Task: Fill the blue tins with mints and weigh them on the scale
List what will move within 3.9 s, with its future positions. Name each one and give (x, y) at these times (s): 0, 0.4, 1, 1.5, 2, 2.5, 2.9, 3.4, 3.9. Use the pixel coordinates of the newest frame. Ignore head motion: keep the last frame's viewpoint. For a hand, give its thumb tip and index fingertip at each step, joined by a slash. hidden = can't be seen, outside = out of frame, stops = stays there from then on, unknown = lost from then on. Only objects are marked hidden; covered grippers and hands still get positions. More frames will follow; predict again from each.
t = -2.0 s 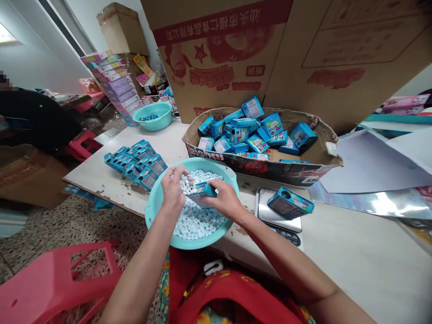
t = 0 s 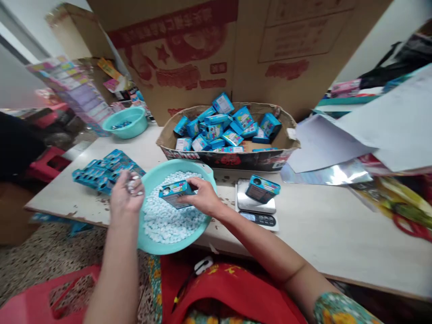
blue mint tin: (263, 189) (263, 189) (263, 189) (263, 189) (263, 189) (263, 189) (263, 189) (224, 166) (184, 180)
blue mint tin: (176, 193) (277, 190) (320, 215) (321, 215) (321, 215) (316, 213) stops
right hand: (175, 199)/(179, 191) (276, 200)/(280, 184) (320, 218)/(327, 213) (320, 218)/(326, 212) (320, 218)/(328, 213) (318, 230)/(347, 226) (272, 203)/(292, 186) (224, 175)/(224, 163) (185, 184)/(181, 175)

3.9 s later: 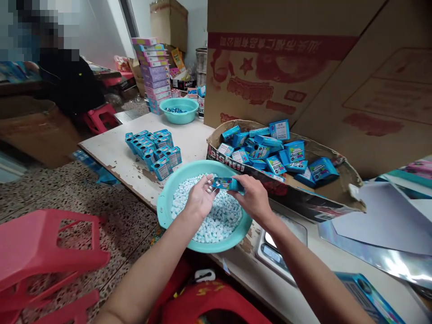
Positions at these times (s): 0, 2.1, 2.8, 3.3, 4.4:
blue mint tin: (225, 184) (152, 169) stops
blue mint tin: hidden (315, 213) (305, 230) (305, 230) (306, 150)
left hand: (207, 175)/(212, 175) (206, 206)/(205, 196) (207, 206)/(205, 200) (210, 206)/(206, 202) (317, 168)/(319, 147)
right hand: (231, 189)/(231, 179) (327, 222)/(329, 205) (366, 282)/(370, 273) (325, 310)/(342, 316) (373, 323)/outside

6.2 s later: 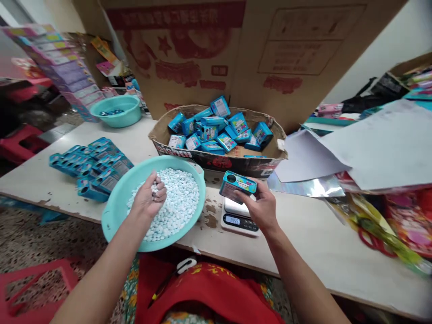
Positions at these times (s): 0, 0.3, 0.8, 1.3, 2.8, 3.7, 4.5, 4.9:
blue mint tin: (238, 187) (180, 188) (180, 187) (225, 189) (247, 194) stops
blue mint tin: hidden hidden hidden hidden (200, 208) (170, 187) (167, 190) (166, 187)
handful of white mints: (157, 188) (159, 179) (159, 178) hidden hidden (140, 191) (150, 183) (150, 184)
left hand: (157, 171)/(158, 179) (151, 149)/(156, 166) (151, 147)/(156, 165) (170, 178)/(163, 177) (176, 222)/(172, 184) (144, 174)/(142, 179) (147, 160)/(145, 168) (148, 162)/(147, 169)
right hand: (232, 191)/(239, 181) (177, 198)/(180, 185) (175, 197)/(181, 183) (221, 195)/(227, 183) (202, 205)/(194, 194) (165, 193)/(168, 181) (159, 198)/(162, 184) (158, 199)/(161, 185)

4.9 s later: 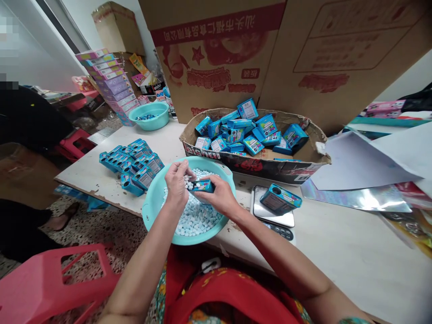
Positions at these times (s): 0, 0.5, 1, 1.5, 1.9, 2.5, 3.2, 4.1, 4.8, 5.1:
blue mint tin: (201, 186) (207, 187) (209, 174) (196, 192) (194, 191) (197, 183) (200, 191) (278, 209) (355, 240) (348, 239)
handful of white mints: (189, 182) (185, 183) (181, 184) (178, 185) (178, 184) (185, 180) hidden hidden hidden hidden
left hand: (189, 161)/(186, 168) (183, 162)/(185, 166) (216, 217)/(217, 208) (179, 172)/(177, 174) (175, 165)/(173, 172) (179, 156)/(179, 168) (187, 159)/(187, 171) unknown
right hand: (194, 196)/(196, 184) (203, 193)/(205, 182) (206, 175)/(210, 164) (194, 200)/(195, 188) (188, 200)/(190, 187) (190, 194)/(193, 181) (192, 199)/(195, 185) (270, 225)/(277, 201) (355, 241)/(365, 232) (350, 242)/(372, 234)

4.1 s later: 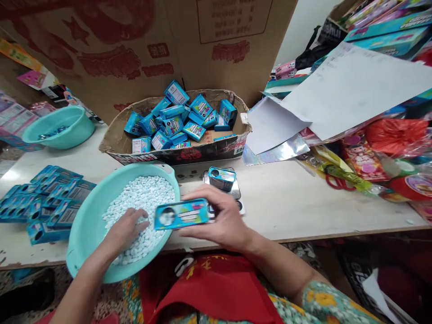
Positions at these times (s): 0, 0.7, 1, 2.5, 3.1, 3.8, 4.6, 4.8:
blue mint tin: (221, 178) (221, 178) (221, 178) (73, 160) (97, 176) stops
blue mint tin: (182, 214) (276, 195) (274, 194) (249, 212) (270, 187) (225, 179) (226, 179) (206, 177)
right hand: (177, 236)/(183, 204) (274, 197)/(280, 186) (273, 197)/(286, 184) (198, 183)/(205, 164) (265, 188)/(275, 179) (264, 177)/(268, 171) (230, 184)/(236, 170) (199, 185)/(206, 173)

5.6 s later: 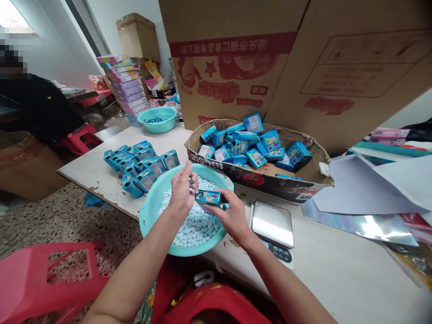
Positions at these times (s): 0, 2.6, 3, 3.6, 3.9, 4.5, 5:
blue mint tin: (208, 198) (282, 221) stops
blue mint tin: hidden (201, 198) (226, 184) (212, 197) (201, 200) (203, 193) (203, 196)
handful of white mints: (192, 183) hidden (186, 199) (181, 194) (184, 188) (191, 185) (190, 192)
left hand: (192, 161)/(190, 176) (190, 185)/(193, 189) (187, 183)/(189, 188) (178, 178)/(181, 184) (176, 164)/(179, 172) (189, 159)/(186, 163) (180, 164)/(182, 169)
right hand: (206, 205)/(212, 195) (201, 215)/(205, 185) (220, 190)/(221, 181) (208, 192)/(212, 182) (190, 201)/(196, 191) (194, 196)/(199, 187) (191, 200)/(196, 191)

